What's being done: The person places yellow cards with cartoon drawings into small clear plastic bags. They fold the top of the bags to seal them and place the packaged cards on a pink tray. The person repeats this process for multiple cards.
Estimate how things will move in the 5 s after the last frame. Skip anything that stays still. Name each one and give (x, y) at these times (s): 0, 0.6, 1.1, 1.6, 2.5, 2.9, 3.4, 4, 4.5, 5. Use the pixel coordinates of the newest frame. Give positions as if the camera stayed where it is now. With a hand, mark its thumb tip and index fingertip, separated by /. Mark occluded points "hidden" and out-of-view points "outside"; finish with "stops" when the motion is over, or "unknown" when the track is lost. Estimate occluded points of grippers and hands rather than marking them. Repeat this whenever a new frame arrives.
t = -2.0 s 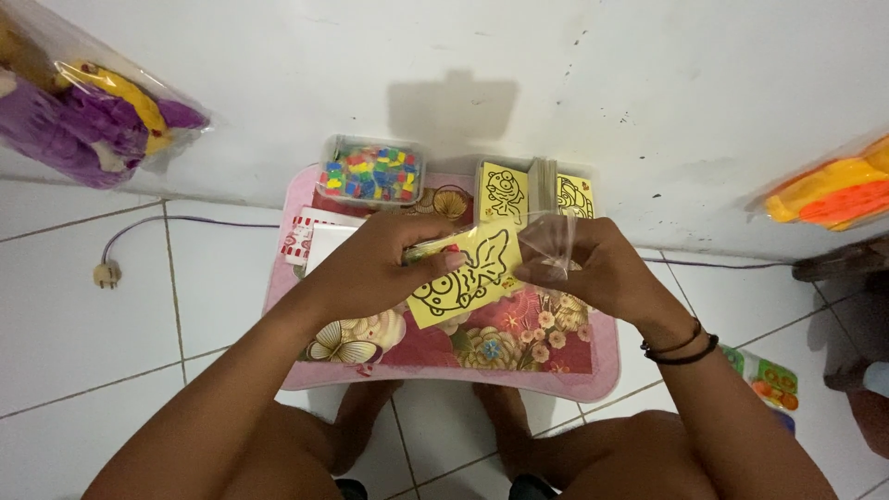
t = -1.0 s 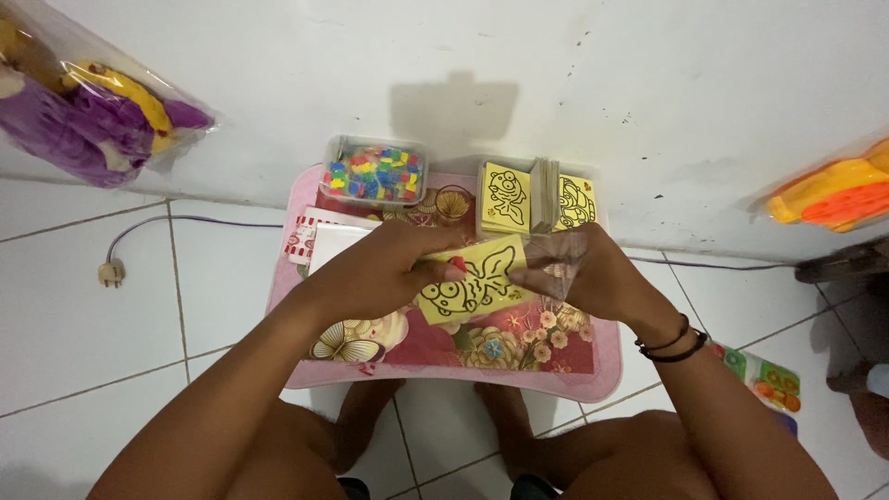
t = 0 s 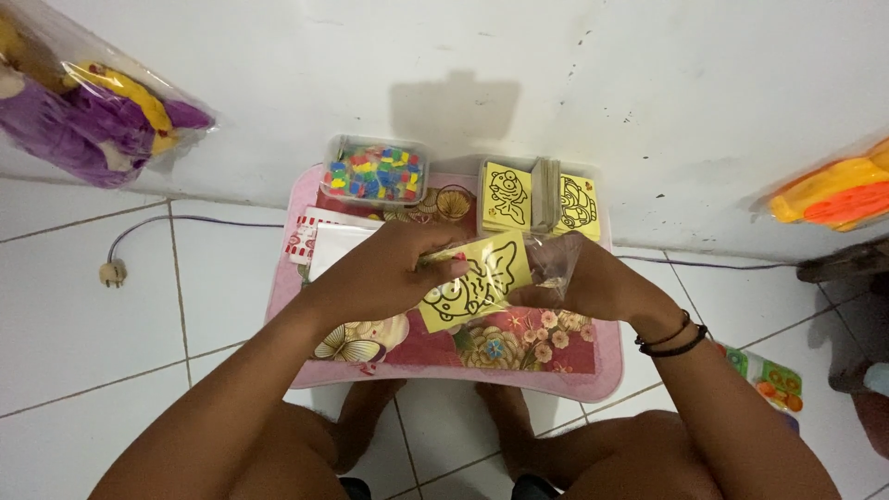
clear bag with yellow fish card and colored pieces: (481, 281) (482, 276) (494, 258) (481, 200) (500, 256) (498, 254) (494, 250) (504, 233) (496, 260) (488, 261)
left hand: (466, 259)/(493, 231) (468, 261)/(490, 234) (485, 276)/(490, 243) (476, 232)/(485, 204) (475, 228)/(483, 214) (463, 224)/(477, 226) (455, 198)/(481, 198) (469, 230)/(473, 216) (452, 237)/(453, 212) (451, 235)/(454, 213)
right hand: (502, 298)/(507, 295) (510, 278)/(548, 293) (602, 189)/(530, 217) (533, 232)/(523, 230) (513, 266)/(517, 274) (538, 233)/(522, 241) (526, 243)/(534, 193) (534, 233)/(529, 216) (534, 234)/(547, 185) (537, 232)/(534, 193)

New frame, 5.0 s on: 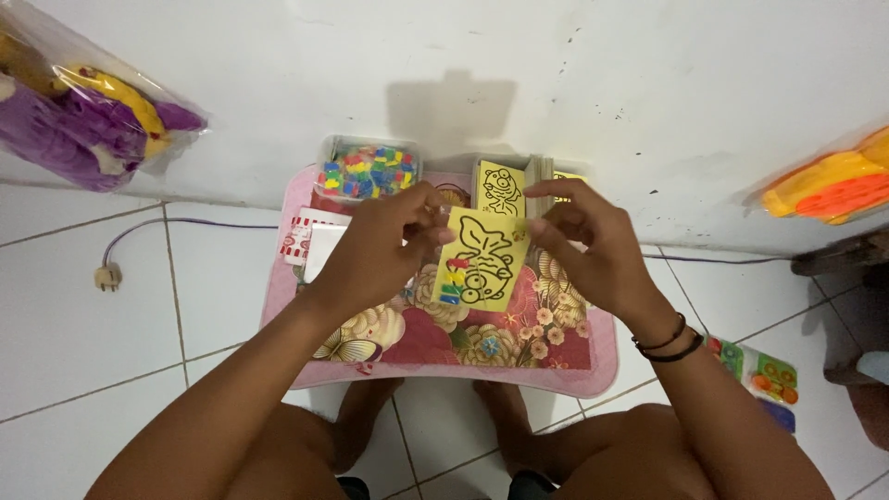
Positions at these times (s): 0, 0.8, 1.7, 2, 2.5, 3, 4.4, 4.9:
clear bag with yellow fish card and colored pieces: (482, 258) (515, 259) (566, 240) (570, 247) (570, 277) (632, 257) (583, 320) (586, 320)
left hand: (445, 233)/(447, 211) (458, 243)/(475, 207) (501, 286)/(497, 282) (507, 283)/(508, 285) (530, 262)/(529, 259) (570, 297)/(581, 265) (596, 307)/(592, 300) (594, 308)/(588, 299)
right hand: (531, 229)/(527, 190) (547, 238)/(542, 199) (610, 224)/(612, 190) (607, 233)/(611, 197) (604, 257)/(606, 212) (672, 248)/(676, 220) (604, 315)/(612, 297) (588, 332)/(583, 315)

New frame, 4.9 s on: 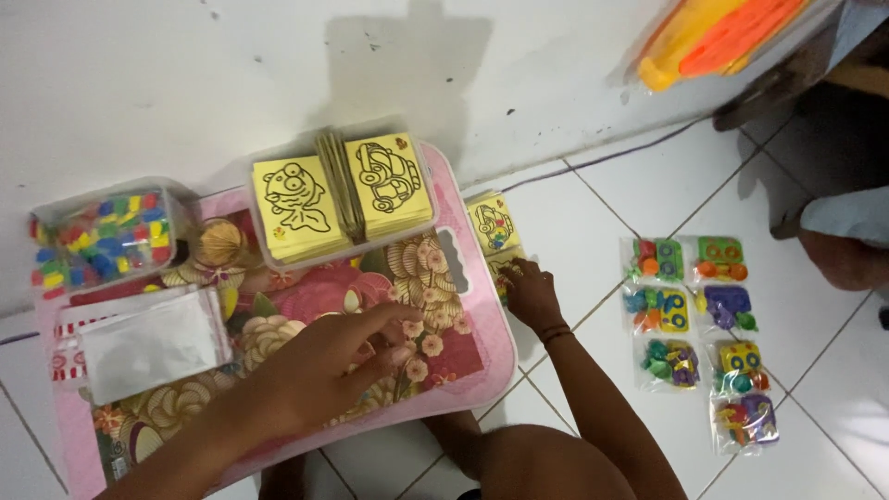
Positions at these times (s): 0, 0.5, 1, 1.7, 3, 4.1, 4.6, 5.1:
clear plastic bag: (153, 344) (153, 344) (153, 344) (153, 344) (145, 342) (174, 474) (140, 377) (160, 396)
left hand: (405, 351)/(423, 318) (304, 384)/(328, 345) (197, 430)/(225, 383) (119, 424)/(138, 391) (144, 416)/(185, 373) (91, 483)/(129, 379) (70, 448)/(102, 420) (86, 429)/(77, 409)
right hand: (510, 287)/(501, 269) (510, 277)/(508, 269) (356, 280)/(351, 257) (268, 321)/(283, 316) (236, 310)/(238, 309) (133, 388)/(122, 388) (121, 369)/(67, 329) (161, 414)/(117, 398)

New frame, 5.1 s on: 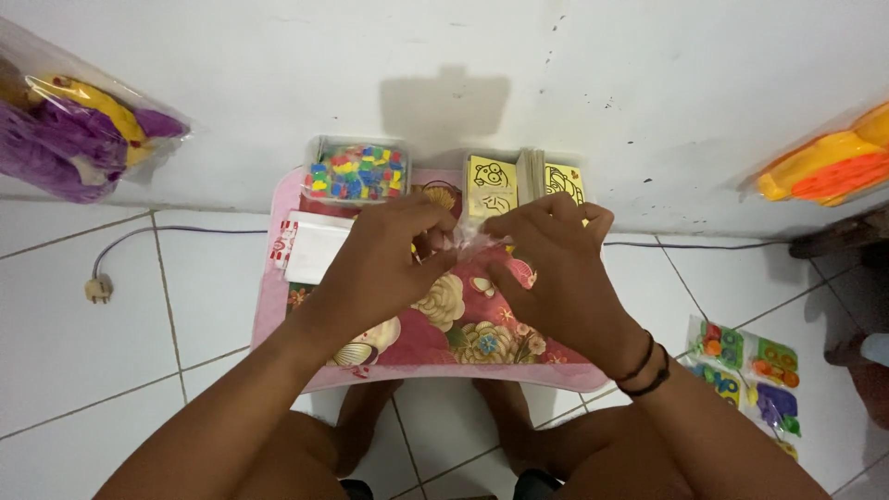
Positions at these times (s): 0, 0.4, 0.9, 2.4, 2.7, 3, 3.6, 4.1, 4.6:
clear plastic bag: (472, 257) (487, 276) (472, 240) (452, 236) (440, 232) (437, 232) (444, 237) (443, 242) (452, 263)
yellow fish card: (492, 185) (492, 185) (492, 185) (492, 185) (492, 185) (488, 183) (520, 164) (515, 177) (566, 175)
left hand: (457, 252)/(456, 239) (502, 319)/(482, 266) (468, 275)/(476, 230) (428, 267)/(429, 242) (419, 265)/(420, 241) (416, 262)/(418, 242) (419, 263)/(420, 245) (423, 265)/(427, 249) (430, 273)/(440, 250)
right hand: (491, 262)/(483, 240) (492, 246)/(488, 252) (509, 234)/(498, 233) (505, 223)/(490, 205) (499, 212)/(493, 214) (495, 219)/(498, 218) (515, 186)/(508, 186) (563, 177)/(536, 173) (617, 193)/(625, 170)

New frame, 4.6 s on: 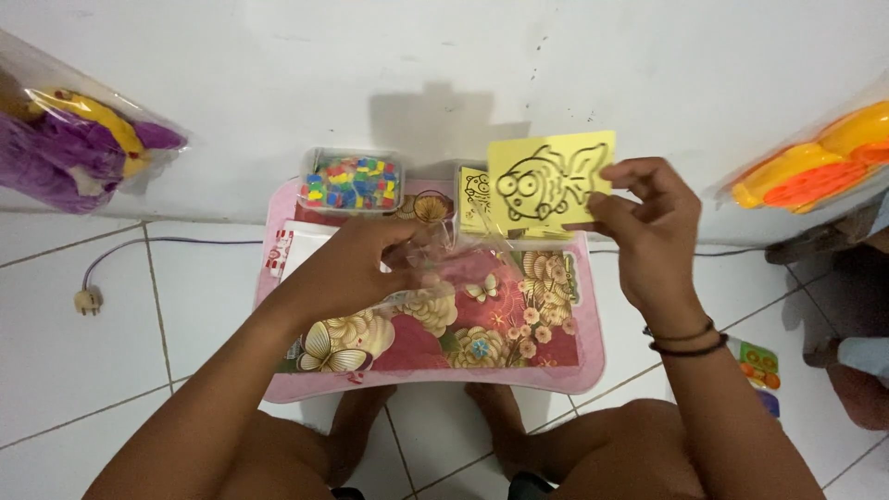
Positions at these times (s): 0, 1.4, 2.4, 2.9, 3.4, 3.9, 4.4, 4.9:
clear plastic bag: (447, 262) (464, 251) (457, 268) (449, 272) (470, 234) (470, 211) (476, 206) (419, 273)
yellow fish card: (551, 181) (507, 237) (451, 275) (441, 281) (459, 241) (449, 218) (449, 216) (409, 292)
left hand: (425, 275)/(435, 253) (453, 278)/(454, 263) (460, 245)/(467, 235) (459, 233)/(463, 221) (449, 259)/(446, 211) (436, 216)/(413, 170) (425, 214)/(415, 166) (400, 285)/(392, 291)
right hand: (600, 198)/(606, 177) (555, 231)/(560, 189) (505, 229)/(467, 226) (486, 251)/(482, 230) (511, 221)/(524, 211) (505, 231)/(524, 177) (525, 197)/(542, 161) (446, 225)/(450, 177)

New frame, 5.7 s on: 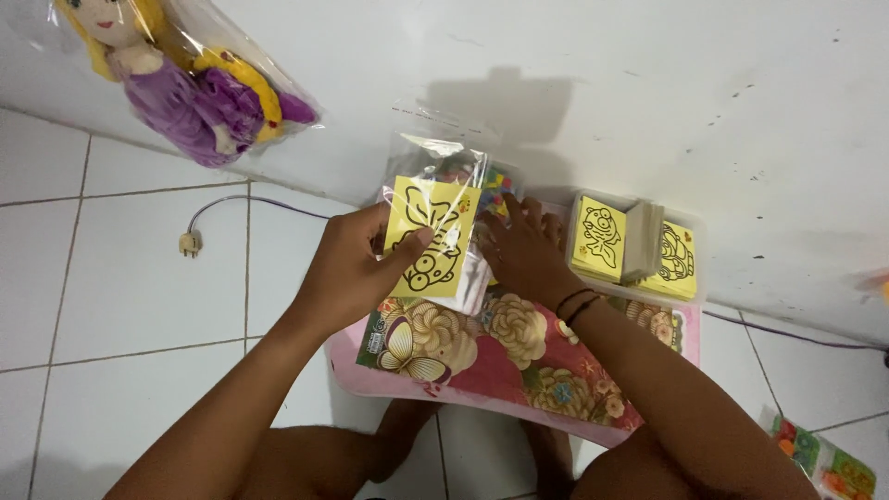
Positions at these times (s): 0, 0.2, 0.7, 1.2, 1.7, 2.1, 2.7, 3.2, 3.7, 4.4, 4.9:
clear plastic bag: (436, 217) (434, 220) (458, 227) (493, 239) (591, 279) (645, 315) (665, 320) (649, 335) (634, 367) (599, 360) (566, 363)
yellow fish card: (431, 237) (429, 239) (452, 247) (485, 259) (568, 301) (619, 333) (644, 333) (623, 344) (613, 378) (595, 377) (555, 369)
small packet of colored pieces: hidden hidden (519, 207) (550, 216) hidden hidden hidden (807, 302) (695, 332) (625, 344) (591, 347)
left hand: (408, 230)/(400, 254) (410, 232)/(406, 251) (444, 239)/(438, 259) (479, 248)/(469, 267) (570, 308)/(561, 310) (617, 327)/(622, 323) (639, 329)/(634, 313) (620, 342)/(613, 337) (634, 391)/(597, 383) (636, 392)/(570, 373) (610, 362)/(565, 369)
right hand: (484, 240)/(486, 218) (485, 236)/(485, 215) (524, 208)/(516, 188) (551, 219)/(553, 195) (600, 281)/(606, 269) (656, 329)/(664, 330) (690, 324)/(677, 321) (800, 306)/(826, 281) (707, 341)/(712, 309) (632, 342)/(656, 332) (625, 347)/(604, 327)

